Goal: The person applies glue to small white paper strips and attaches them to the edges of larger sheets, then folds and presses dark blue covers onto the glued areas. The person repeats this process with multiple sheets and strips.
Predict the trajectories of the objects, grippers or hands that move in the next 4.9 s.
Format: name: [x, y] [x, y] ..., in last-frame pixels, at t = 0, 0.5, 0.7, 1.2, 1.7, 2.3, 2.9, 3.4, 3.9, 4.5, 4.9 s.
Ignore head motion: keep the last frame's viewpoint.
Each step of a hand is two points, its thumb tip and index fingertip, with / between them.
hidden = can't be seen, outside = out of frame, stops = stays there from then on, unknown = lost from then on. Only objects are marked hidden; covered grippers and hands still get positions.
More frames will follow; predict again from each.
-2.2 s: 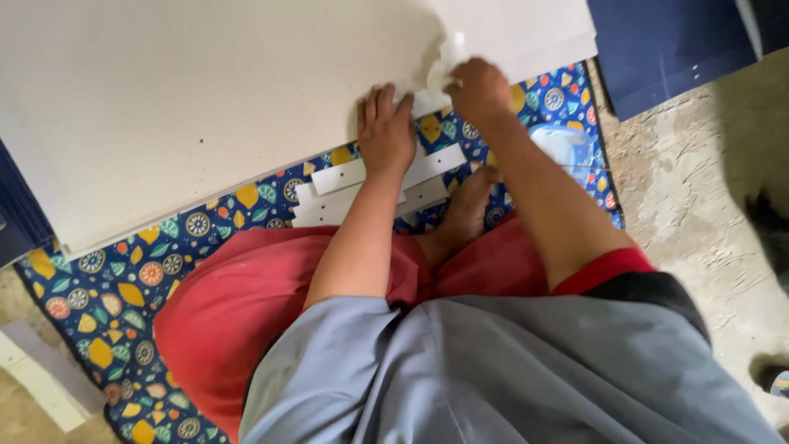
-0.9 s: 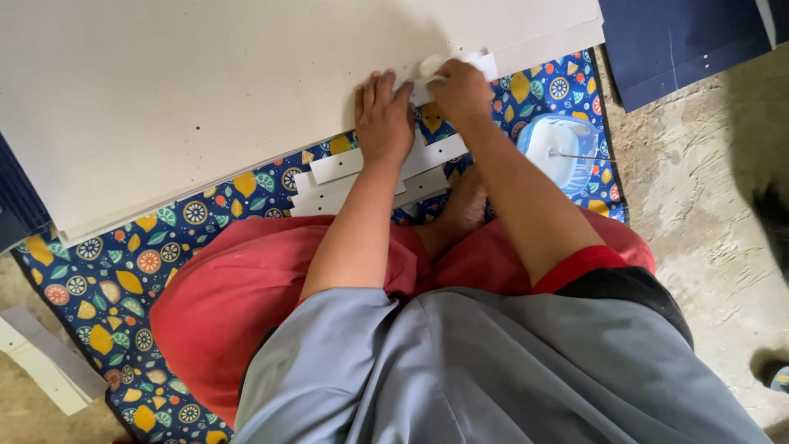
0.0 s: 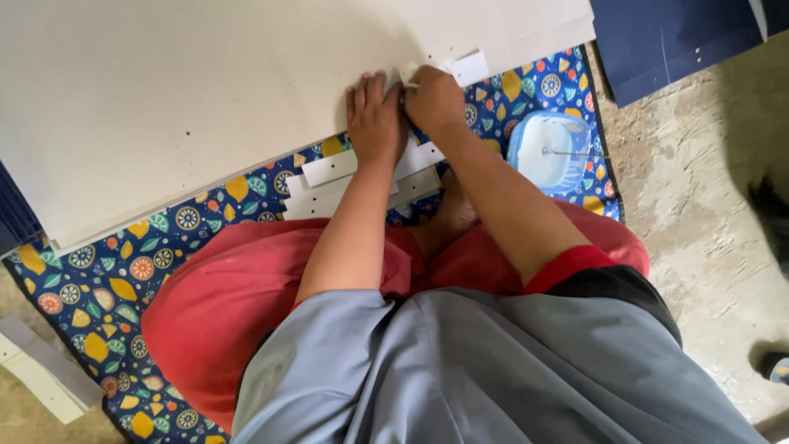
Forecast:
crumpled white cloth: [414, 73] [432, 59] [412, 74] [501, 104] stops
white paper strip with holes: [417, 159] [417, 159] [417, 159] [417, 159] [440, 143] [476, 118] [475, 99] [465, 100] [467, 80] [473, 85] [473, 78]
thin glue applicator stick: [574, 154] [574, 154] [574, 154] [574, 154] [574, 154] [589, 115] [579, 106] [564, 107] [596, 94] [588, 93] [585, 94]
left hand: [401, 101]/[397, 87] [395, 99]/[394, 79] [398, 100]/[396, 83] [393, 107]/[398, 89] [392, 138]/[404, 115] [409, 128]/[411, 111] [439, 118]/[431, 105] [431, 119]/[419, 104] stops
right hand: [412, 91]/[418, 85] [436, 78]/[437, 70] [414, 96]/[421, 88] [481, 134]/[481, 124] [607, 125]/[617, 110] [612, 118]/[631, 97] [597, 107]/[593, 94] [583, 102]/[578, 97] [619, 92]/[618, 87] [604, 100]/[598, 89] [601, 91]/[603, 79]

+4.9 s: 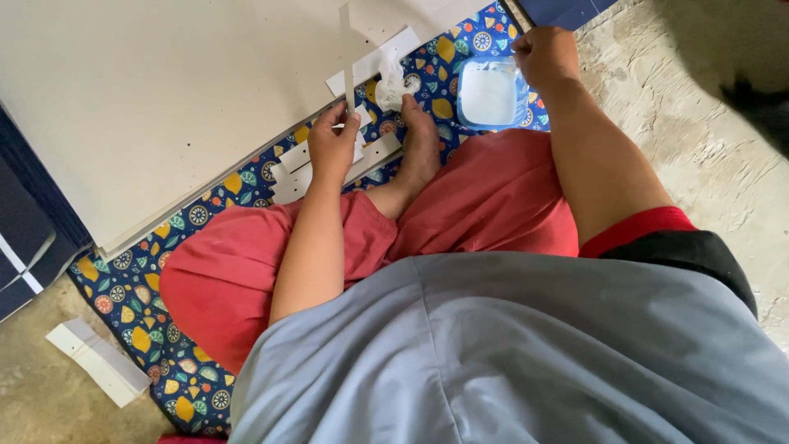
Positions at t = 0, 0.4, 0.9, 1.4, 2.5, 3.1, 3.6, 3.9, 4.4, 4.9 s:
white paper strip with holes: [348, 64] [349, 62] [348, 64] [348, 63] [383, 64] [429, 60] [443, 73] [448, 71] [441, 72] [446, 79]
thin glue applicator stick: [512, 62] [521, 57] [520, 60] [520, 61] [514, 52] [478, 56] [488, 56] [460, 90] [463, 95] [494, 75]
left hand: [355, 117]/[346, 106] [356, 118]/[346, 106] [355, 118]/[347, 108] [355, 117]/[345, 106] [364, 107]/[376, 88] [372, 103]/[398, 81] [387, 113]/[415, 92] [387, 114]/[415, 94] [380, 114]/[411, 95] [384, 122]/[416, 103]
right hand: [517, 53]/[517, 42] [530, 49]/[533, 46] [521, 47]/[537, 54] [525, 47]/[543, 55] [536, 49]/[531, 50] [526, 49]/[536, 51] [538, 48]/[545, 52] [503, 81]/[517, 84] [504, 88]/[521, 90] [538, 71]/[557, 75]

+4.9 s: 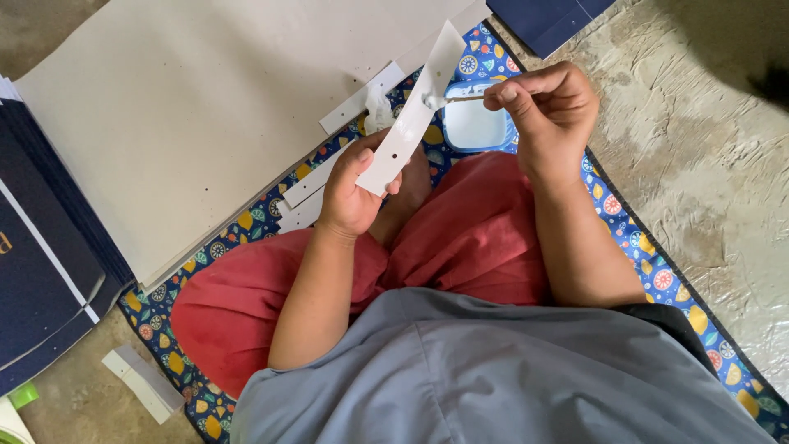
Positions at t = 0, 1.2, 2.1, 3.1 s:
white paper strip with holes: [415, 110] [432, 117] [433, 119] [434, 113]
thin glue applicator stick: [465, 99] [467, 109] [477, 106] [458, 137]
left hand: [365, 155]/[395, 133] [386, 168]/[409, 142] [384, 164]/[406, 139] [384, 160]/[407, 135]
right hand: [505, 90]/[525, 92] [505, 100]/[527, 101] [525, 94]/[544, 95] [489, 121]/[509, 120]

